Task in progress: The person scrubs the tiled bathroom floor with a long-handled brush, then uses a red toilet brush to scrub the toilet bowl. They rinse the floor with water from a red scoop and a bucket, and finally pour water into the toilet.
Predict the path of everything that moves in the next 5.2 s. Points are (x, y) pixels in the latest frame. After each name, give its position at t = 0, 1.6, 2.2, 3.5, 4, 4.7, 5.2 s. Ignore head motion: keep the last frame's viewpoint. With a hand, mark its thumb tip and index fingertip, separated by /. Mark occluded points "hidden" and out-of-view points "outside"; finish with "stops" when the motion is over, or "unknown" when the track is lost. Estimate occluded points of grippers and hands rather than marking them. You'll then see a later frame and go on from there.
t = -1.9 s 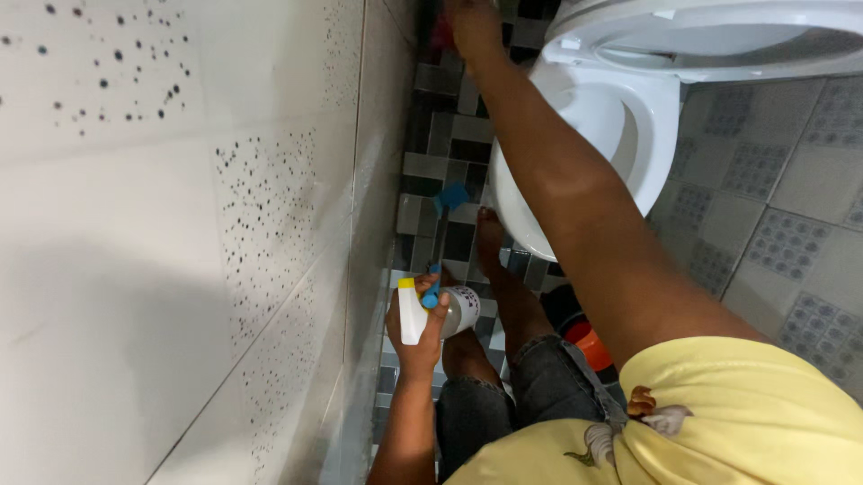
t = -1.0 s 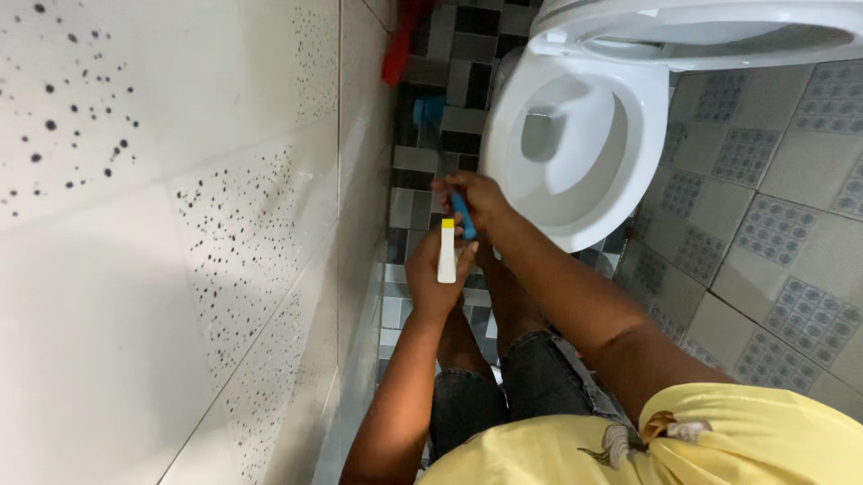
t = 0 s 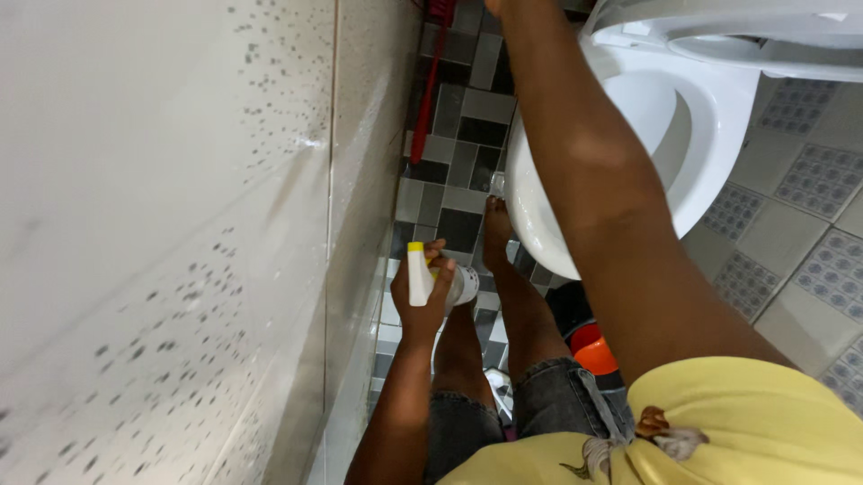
white spray bottle with yellow nozzle: (434, 279) (435, 254) (454, 358) (526, 432) (529, 430) (516, 417) (494, 442)
red long-handled brush: (430, 78) outside hidden hidden hidden hidden hidden
red-orange water scoop: (593, 350) (593, 350) (593, 350) (580, 352) (583, 331) (574, 326) (554, 376)
left hand: (451, 264)/(436, 253) (452, 246)/(439, 238) (475, 356)/(464, 331) (538, 436)/(537, 424) (542, 435)/(539, 425) (529, 421)/(525, 410) (511, 443)/(506, 431)
right hand: outside outside (510, 254)/(526, 226) (570, 335)/(566, 335) (564, 334)/(561, 333) (567, 346)/(564, 347) (537, 397)/(534, 397)

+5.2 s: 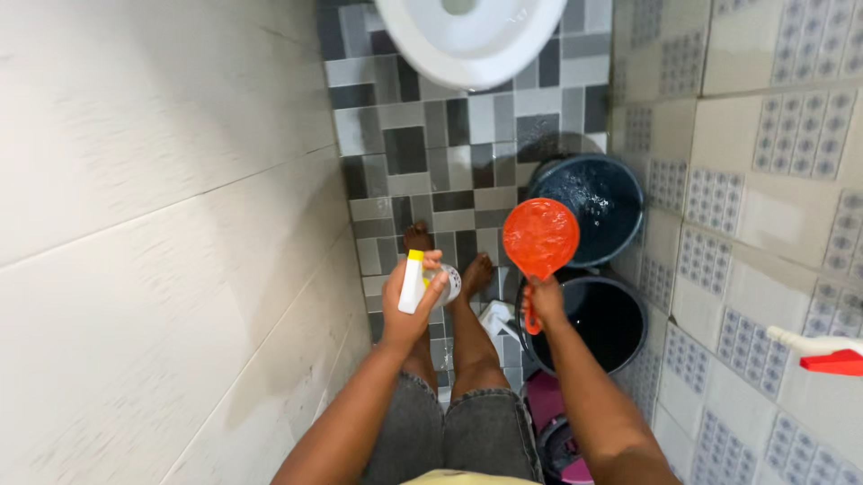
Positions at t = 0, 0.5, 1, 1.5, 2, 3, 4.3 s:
white spray bottle with yellow nozzle: (422, 283) (330, 302) (333, 297) (334, 308) (367, 297) (579, 268) (548, 251)
red-orange water scoop: (541, 242) (369, 44) (477, 223) (446, 198) (524, 240) (617, 179) (587, 227)
left hand: (443, 277)/(433, 267) (346, 287)/(334, 277) (348, 285)/(338, 275) (349, 296)/(338, 284) (388, 287)/(375, 272) (607, 261)/(592, 247) (571, 248)/(559, 236)
right hand: (530, 273)/(529, 275) (382, 99)/(374, 102) (485, 270)/(483, 277) (448, 239)/(446, 229) (526, 300)/(519, 285) (638, 235)/(626, 226) (605, 277)/(605, 266)

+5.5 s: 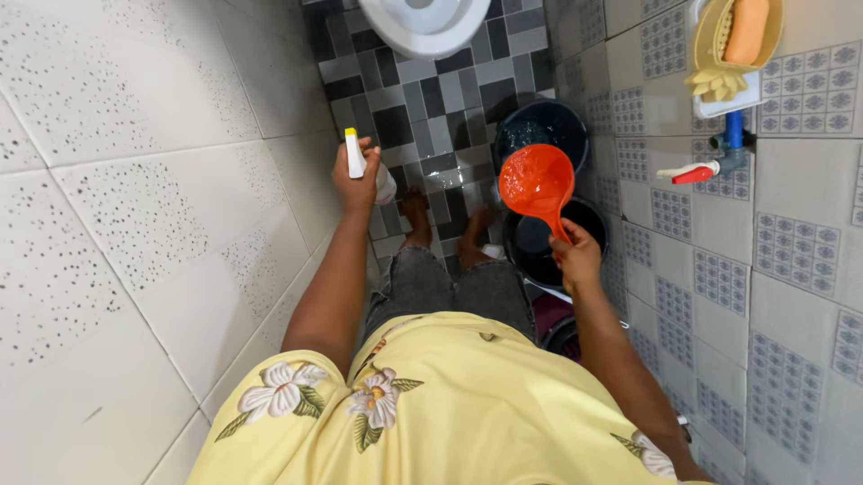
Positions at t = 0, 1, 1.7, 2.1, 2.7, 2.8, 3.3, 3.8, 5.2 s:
white spray bottle with yellow nozzle: (363, 162) (436, 275) (459, 262) (470, 231) (459, 224) (459, 227) (450, 230) (426, 291) (429, 400)
red-orange water scoop: (537, 183) (561, 202) (555, 184) (575, 163) (557, 120) (538, 123) (558, 153) (556, 209) (603, 352)
left hand: (376, 150)/(366, 141) (449, 260)/(434, 253) (473, 251)/(463, 242) (487, 225)/(478, 219) (473, 218)/(465, 212) (473, 220)/(465, 213) (465, 225)/(456, 219) (438, 282)/(426, 276) (440, 389)/(429, 380)
right hand: (550, 237)/(558, 219) (620, 235)/(601, 236) (571, 247)/(570, 222) (574, 201)/(583, 187) (551, 148)/(553, 135) (547, 153)/(546, 143) (585, 192)/(582, 184) (605, 235)/(597, 232) (688, 385)/(674, 378)

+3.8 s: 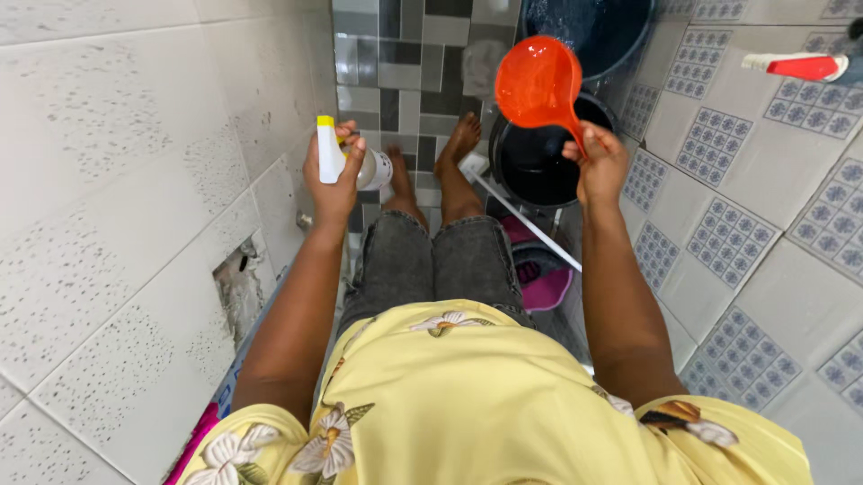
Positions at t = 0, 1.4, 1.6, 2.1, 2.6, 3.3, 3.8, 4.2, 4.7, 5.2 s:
white spray bottle with yellow nozzle: (343, 155) (329, 285) (332, 303) (308, 316) (299, 350) (324, 345) (303, 322) (274, 316) (247, 327) (334, 134)
red-orange water scoop: (539, 86) (545, 265) (583, 277) (358, 312) (486, 202) (468, 230) (598, 290) (438, 256) (388, 126) (583, 41)
left hand: (360, 145)/(346, 135) (343, 275)/(331, 264) (349, 296)/(338, 283) (327, 306)/(310, 294) (322, 338)/(304, 326) (347, 337)/(330, 325) (323, 315)/(308, 300) (291, 305)/(278, 289) (269, 317)/(252, 303) (363, 134)/(353, 116)
right hand: (589, 130)/(581, 125) (628, 312)/(615, 304) (656, 322)/(653, 320) (533, 344)/(521, 336) (671, 283)/(644, 265) (608, 260)/(587, 252) (606, 313)/(629, 308) (460, 268)/(484, 276) (422, 147)/(431, 135) (586, 85)/(607, 77)

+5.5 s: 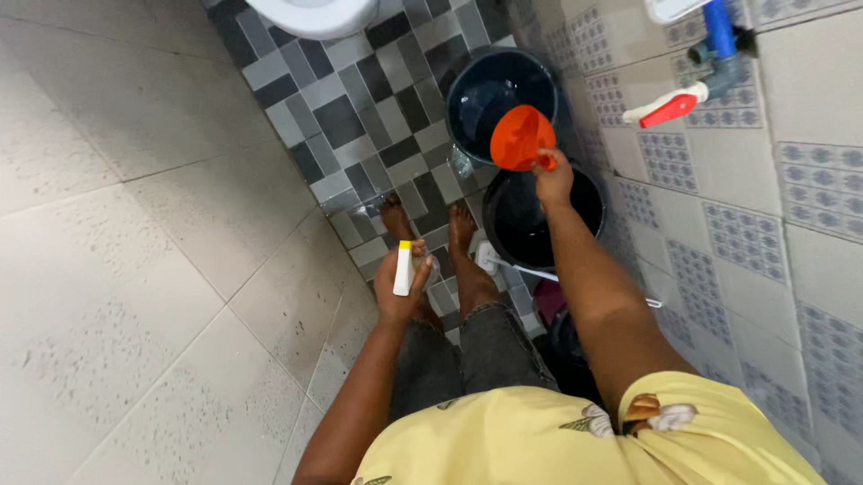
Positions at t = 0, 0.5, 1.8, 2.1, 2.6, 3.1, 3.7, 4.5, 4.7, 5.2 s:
white spray bottle with yellow nozzle: (407, 268) (387, 236) (313, 257) (257, 249) (254, 258) (229, 264) (206, 284) (303, 269) (355, 254) (413, 214)
red-orange water scoop: (522, 139) (512, 86) (494, 77) (409, 145) outside (377, 122) outside (440, 138) (484, 153) (503, 99)
left hand: (428, 258)/(419, 249) (405, 231)/(397, 219) (330, 246)/(319, 234) (276, 233)/(261, 222) (270, 240)/(255, 228) (243, 243)/(224, 232) (224, 263)/(206, 252) (323, 251)/(309, 241) (378, 244)/(365, 233) (435, 206)/(427, 194)
right hand: (532, 165)/(540, 152) (503, 115)/(503, 103) (528, 150)/(522, 138) (445, 196)/(439, 181) (464, 63)/(465, 25) (421, 209)/(428, 162) (421, 55)/(418, 21) (465, 182)/(463, 163) (487, 187)/(496, 169) (502, 118)/(508, 104)

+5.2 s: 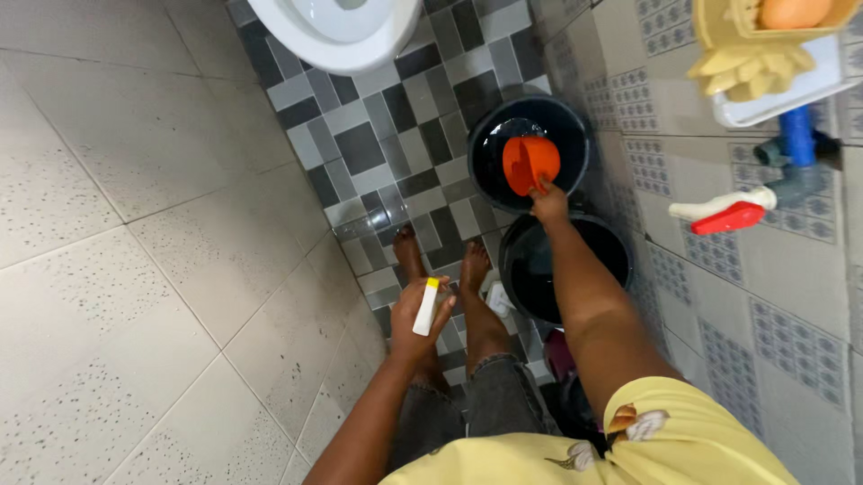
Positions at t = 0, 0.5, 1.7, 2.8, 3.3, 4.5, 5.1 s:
white spray bottle with yellow nozzle: (427, 306) (420, 301) (419, 372) (267, 418) outside outside outside
red-orange water scoop: (531, 166) (535, 137) (616, 226) (667, 392) (596, 244) (588, 325) (627, 363)
left hand: (453, 297)/(444, 283) (442, 293)/(433, 283) (450, 369)/(439, 353) (306, 409)/(284, 393) outside outside/(456, 467) outside/(482, 478)
right hand: (529, 186)/(537, 171) (530, 168)/(535, 152) (616, 298)/(616, 275) (702, 452)/(690, 429) (635, 257)/(620, 249) (611, 392)/(618, 355) (644, 405)/(646, 382)

